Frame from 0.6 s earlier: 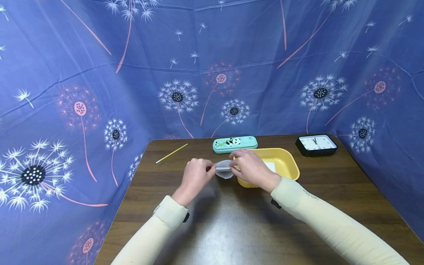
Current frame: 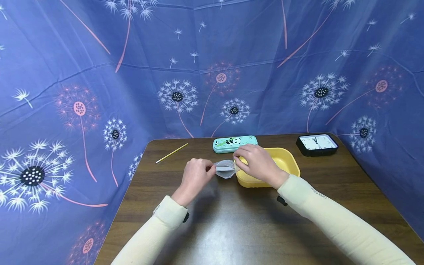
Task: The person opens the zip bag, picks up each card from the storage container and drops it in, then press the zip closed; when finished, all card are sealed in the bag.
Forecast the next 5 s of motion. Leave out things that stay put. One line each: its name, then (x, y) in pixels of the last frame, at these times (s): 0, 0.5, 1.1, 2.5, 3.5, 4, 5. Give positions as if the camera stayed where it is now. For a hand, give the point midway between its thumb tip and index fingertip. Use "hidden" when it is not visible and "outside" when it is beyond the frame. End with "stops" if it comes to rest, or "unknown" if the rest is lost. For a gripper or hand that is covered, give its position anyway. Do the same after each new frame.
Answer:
small white card: (267, 171) (267, 171) (267, 171) (266, 166) (254, 158) (222, 151) (223, 165)
right hand: (239, 159) (265, 154) (273, 169) (276, 162) (271, 157) (255, 158) (235, 169)

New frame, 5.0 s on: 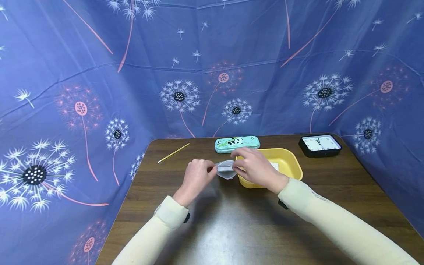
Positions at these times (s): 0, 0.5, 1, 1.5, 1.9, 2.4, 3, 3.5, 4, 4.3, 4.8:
right hand: (237, 169) (237, 170) (239, 171) (241, 170) (240, 171) (241, 166) (268, 155) (277, 165) (279, 173) (279, 171) (279, 166)

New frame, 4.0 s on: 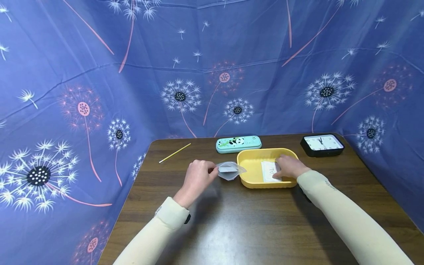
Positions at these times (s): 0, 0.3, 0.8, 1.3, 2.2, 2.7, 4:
small white card: (271, 172) (271, 171) (273, 170) (274, 167) (251, 152) (232, 165) (228, 168)
right hand: (280, 172) (281, 171) (281, 166) (282, 163) (265, 154) (249, 167) (238, 170)

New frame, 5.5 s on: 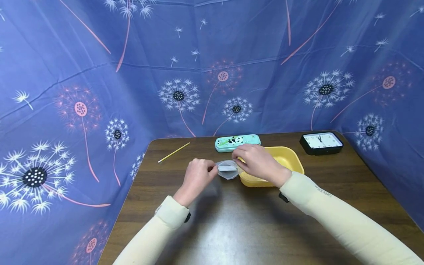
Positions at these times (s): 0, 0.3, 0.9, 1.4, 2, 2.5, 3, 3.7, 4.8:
small white card: (270, 171) (270, 171) (270, 171) (270, 171) (270, 170) (272, 169) (271, 168) (258, 159) (227, 168)
right hand: (239, 161) (253, 153) (274, 163) (276, 169) (277, 169) (278, 163) (279, 163) (269, 158) (243, 170)

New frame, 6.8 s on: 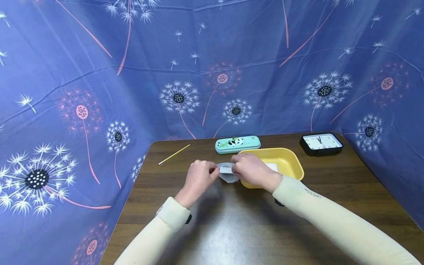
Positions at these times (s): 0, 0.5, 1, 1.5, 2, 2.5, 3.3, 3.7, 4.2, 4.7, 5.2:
small white card: (271, 169) (271, 169) (271, 169) (271, 169) (271, 169) (271, 170) (270, 171) (265, 166) (249, 154) (233, 164) (230, 170)
right hand: (239, 173) (247, 164) (270, 161) (276, 172) (277, 171) (279, 169) (278, 165) (275, 161) (264, 152) (254, 162) (249, 168)

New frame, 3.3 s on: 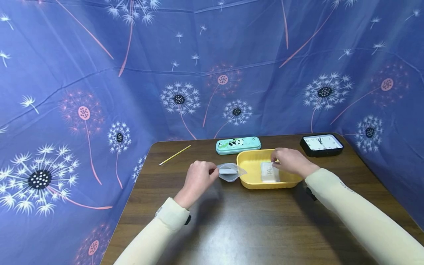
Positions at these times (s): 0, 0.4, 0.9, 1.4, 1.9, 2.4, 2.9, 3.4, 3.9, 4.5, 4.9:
small white card: (270, 171) (265, 166) (249, 153) (233, 162) (230, 169) stops
right hand: (278, 165) (275, 162) (264, 152) (254, 162) (249, 168) (243, 170) (240, 171) (239, 171) (241, 171) (235, 171) (243, 162)

